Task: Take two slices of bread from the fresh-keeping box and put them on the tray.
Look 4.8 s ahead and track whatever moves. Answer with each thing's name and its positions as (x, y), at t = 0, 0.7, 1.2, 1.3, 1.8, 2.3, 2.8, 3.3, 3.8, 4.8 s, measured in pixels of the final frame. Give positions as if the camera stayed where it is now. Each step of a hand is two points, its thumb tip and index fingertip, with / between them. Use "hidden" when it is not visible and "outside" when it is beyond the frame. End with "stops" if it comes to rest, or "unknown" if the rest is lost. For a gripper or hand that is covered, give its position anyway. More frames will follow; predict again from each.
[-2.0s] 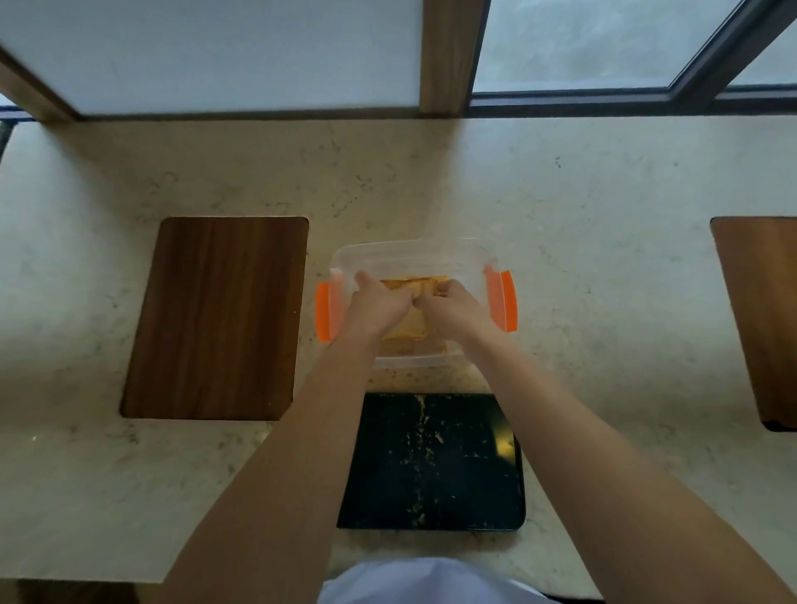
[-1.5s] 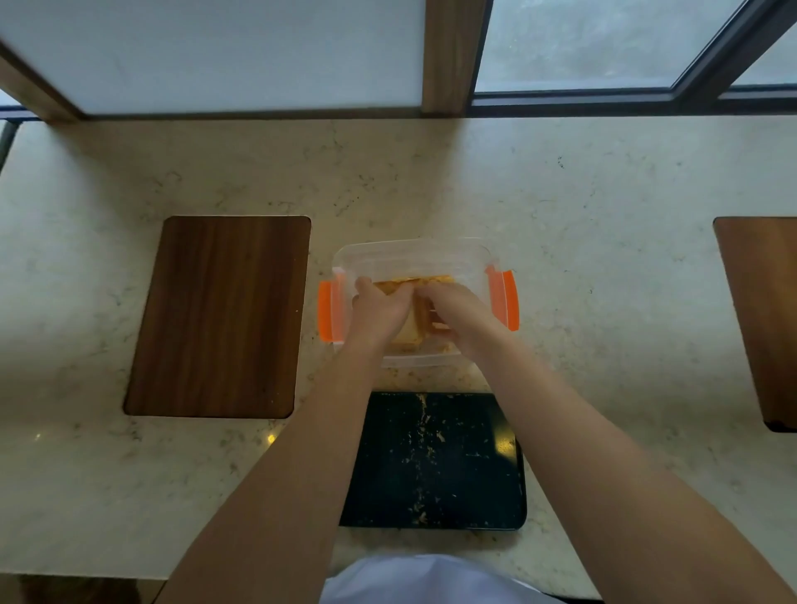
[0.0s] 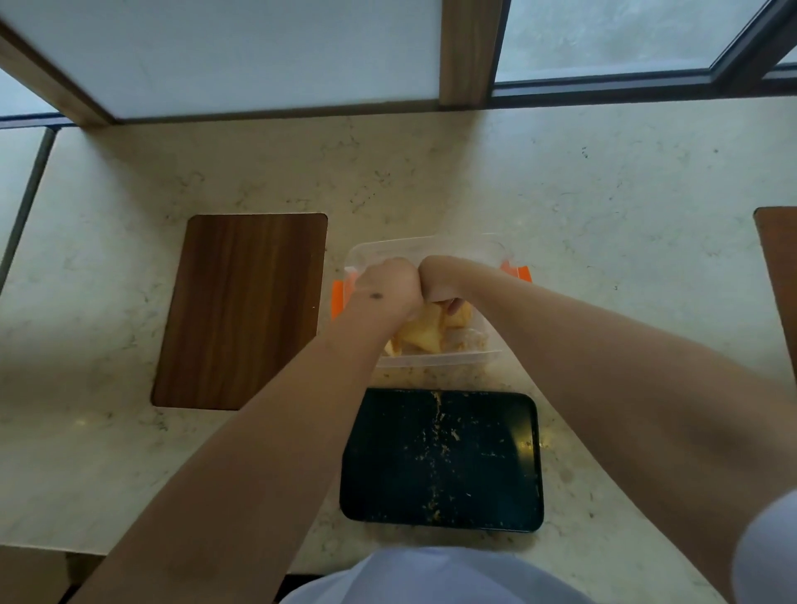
slice of bread: (453, 311) (471, 311) (443, 475) (435, 481) (384, 453) (372, 427) (371, 433) (374, 425) (379, 424) (383, 420)
slice of bread: (418, 324) (379, 321) (344, 458) (338, 463) (315, 471) (305, 464) (308, 464) (310, 470) (319, 471) (348, 466)
left hand: (397, 296)/(401, 303) (371, 325)/(356, 294) (336, 475)/(331, 434) (329, 483)/(325, 443) (305, 490)/(299, 450) (293, 484)/(288, 447) (297, 483)/(291, 447) (300, 486)/(292, 450) (307, 487)/(299, 456) (348, 493)/(319, 440)
right hand: (415, 299)/(424, 300) (470, 295)/(468, 294) (451, 477)/(456, 470) (441, 482)/(449, 475) (387, 472)/(392, 466) (371, 453)/(378, 447) (339, 463)/(361, 463) (345, 452)/(363, 457) (410, 435)/(427, 421) (378, 486)/(380, 475)

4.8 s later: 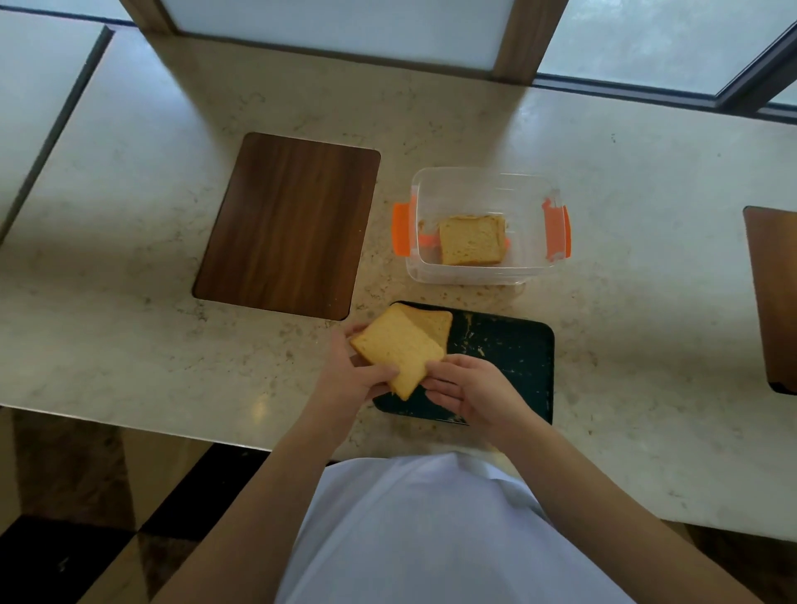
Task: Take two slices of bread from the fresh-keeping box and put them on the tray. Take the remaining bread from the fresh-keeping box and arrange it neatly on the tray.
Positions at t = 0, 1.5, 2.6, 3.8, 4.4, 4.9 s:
slice of bread: (398, 351) (412, 385) (421, 386) (416, 379) stops
slice of bread: (472, 239) (472, 239) (472, 239) (475, 236) (500, 207) (526, 262)
left hand: (398, 370)/(370, 330) (391, 386)/(375, 396) (411, 395)/(411, 357) (473, 232)/(466, 235) (514, 211)/(505, 212) (544, 261)/(503, 249)
right hand: (426, 367)/(423, 365) (436, 388)/(439, 383) (432, 387)/(428, 363) (487, 230)/(512, 225) (510, 205)/(532, 189) (537, 266)/(542, 254)

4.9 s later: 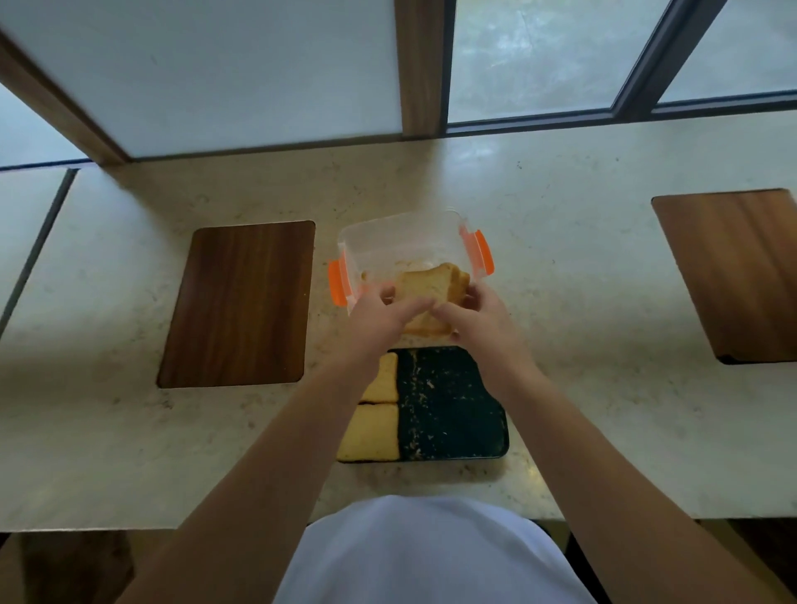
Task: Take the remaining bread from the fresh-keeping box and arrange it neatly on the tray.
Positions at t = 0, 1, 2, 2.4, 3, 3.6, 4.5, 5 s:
slice of bread: (452, 295) (463, 403) (462, 377) (457, 378) (457, 371) stops
slice of bread: (426, 296) (419, 392) (409, 406) (411, 403) (410, 404) (422, 407) (469, 429) (465, 427)
left hand: (436, 293)/(406, 288) (449, 396)/(400, 370) (433, 418)/(395, 376) (435, 415)/(394, 373) (434, 415)/(392, 376) (425, 397)/(430, 401) (445, 431)/(439, 427) (436, 420)/(439, 428)
right hand: (426, 300)/(437, 287) (474, 416)/(473, 400) (485, 381)/(492, 368) (459, 415)/(456, 357) (463, 398)/(463, 358) (443, 395)/(443, 385) (499, 417)/(499, 406) (493, 412)/(495, 397)

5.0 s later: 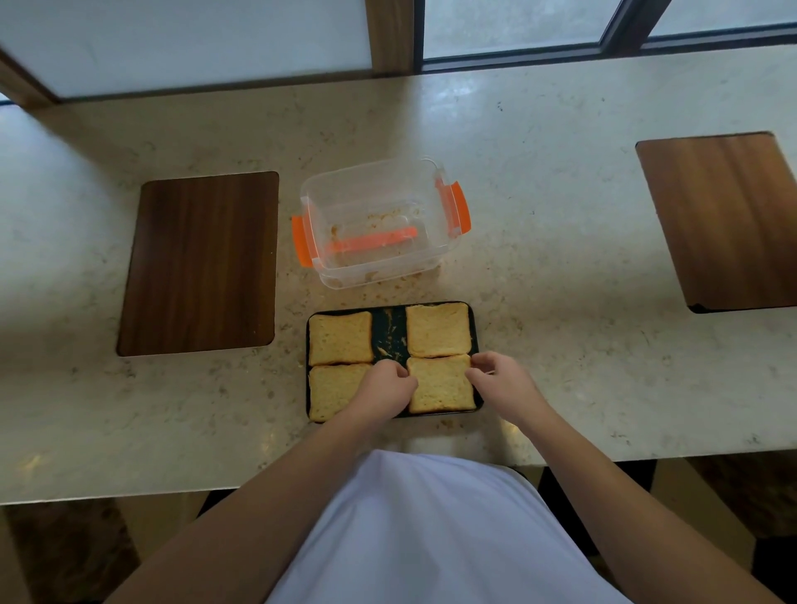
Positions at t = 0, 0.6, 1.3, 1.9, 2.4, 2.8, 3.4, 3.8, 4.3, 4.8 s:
slice of bread: (340, 339) (340, 339) (340, 338) (339, 338) (355, 336) stops
left hand: (411, 378)/(415, 386) (422, 378)/(409, 362) (310, 342)/(308, 336) (315, 344)/(321, 358) (337, 338)/(339, 338) (310, 377)/(313, 392) (332, 376)/(333, 383) (333, 355)/(331, 351) (345, 351)/(327, 340) (343, 352)/(330, 345)
right hand: (469, 368)/(472, 353) (459, 386)/(465, 374) (354, 349)/(371, 335) (353, 353)/(369, 341) (370, 350)/(387, 340) (367, 390)/(379, 370) (379, 391)/(389, 379) (384, 360)/(396, 342) (375, 355)/(390, 342) (370, 355)/(383, 347)

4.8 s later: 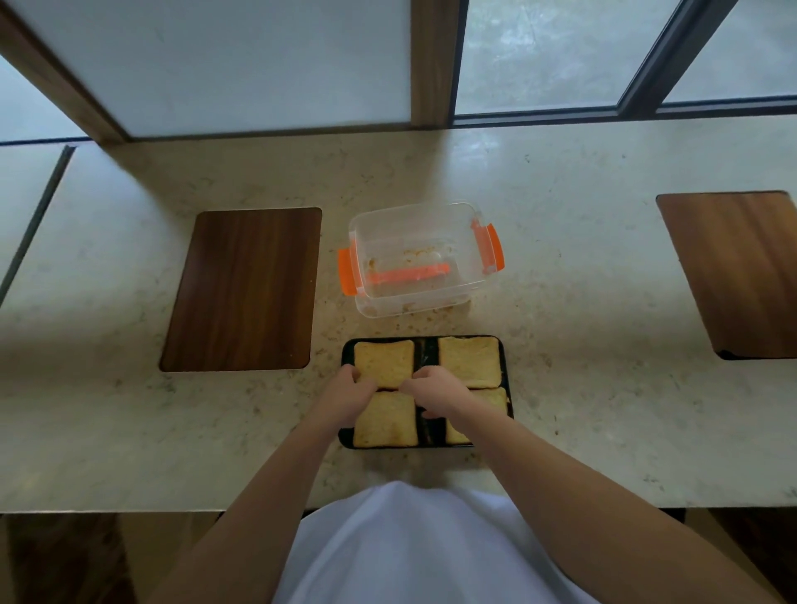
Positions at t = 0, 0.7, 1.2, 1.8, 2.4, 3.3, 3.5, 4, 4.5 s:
slice of bread: (470, 361) (465, 361) (466, 360) (448, 361) (449, 362) (449, 362) (449, 362) (449, 361) (462, 360)
slice of bread: (479, 412) (479, 412) (479, 412) (479, 412) (476, 415) (457, 415) stops
left hand: (374, 379)/(360, 371) (447, 365)/(435, 347) (458, 365)/(435, 341) (440, 364)/(422, 352) (453, 404)/(440, 390) (436, 397)/(426, 394) (438, 375)/(419, 366) (447, 368)/(421, 354) (465, 370)/(437, 356)
right hand: (401, 383)/(412, 376) (483, 365)/(494, 346) (483, 370)/(494, 353) (463, 368)/(472, 356) (491, 405)/(498, 391) (473, 401)/(480, 390) (479, 382)/(490, 365) (463, 379)/(476, 364) (479, 377)/(491, 366)

